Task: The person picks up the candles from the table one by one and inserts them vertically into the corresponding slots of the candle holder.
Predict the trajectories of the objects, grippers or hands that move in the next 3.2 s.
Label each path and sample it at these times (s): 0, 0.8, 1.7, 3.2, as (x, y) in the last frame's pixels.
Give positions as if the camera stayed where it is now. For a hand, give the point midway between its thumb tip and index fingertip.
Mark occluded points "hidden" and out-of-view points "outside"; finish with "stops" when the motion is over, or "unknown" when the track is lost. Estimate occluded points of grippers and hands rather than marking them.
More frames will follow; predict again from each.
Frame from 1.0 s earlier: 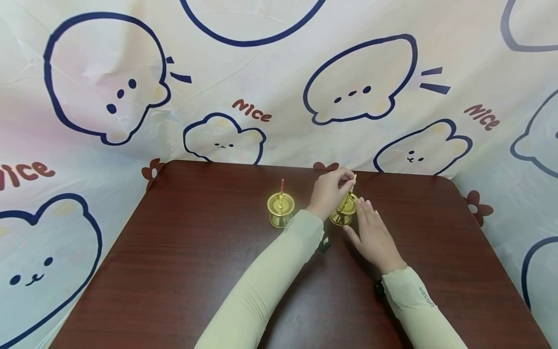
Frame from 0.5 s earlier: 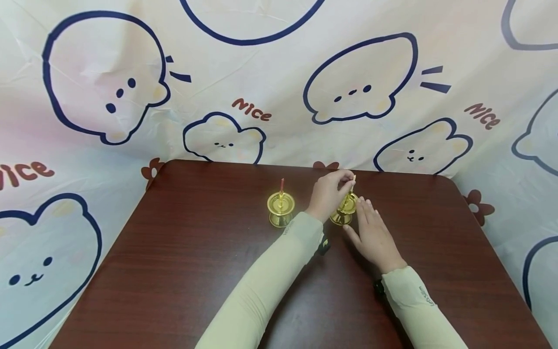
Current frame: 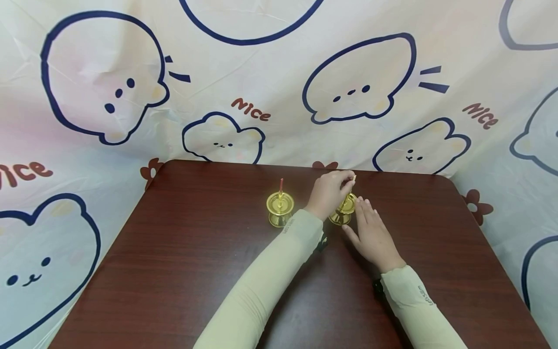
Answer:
left hand: (349, 180) (348, 180) (347, 180) (337, 201)

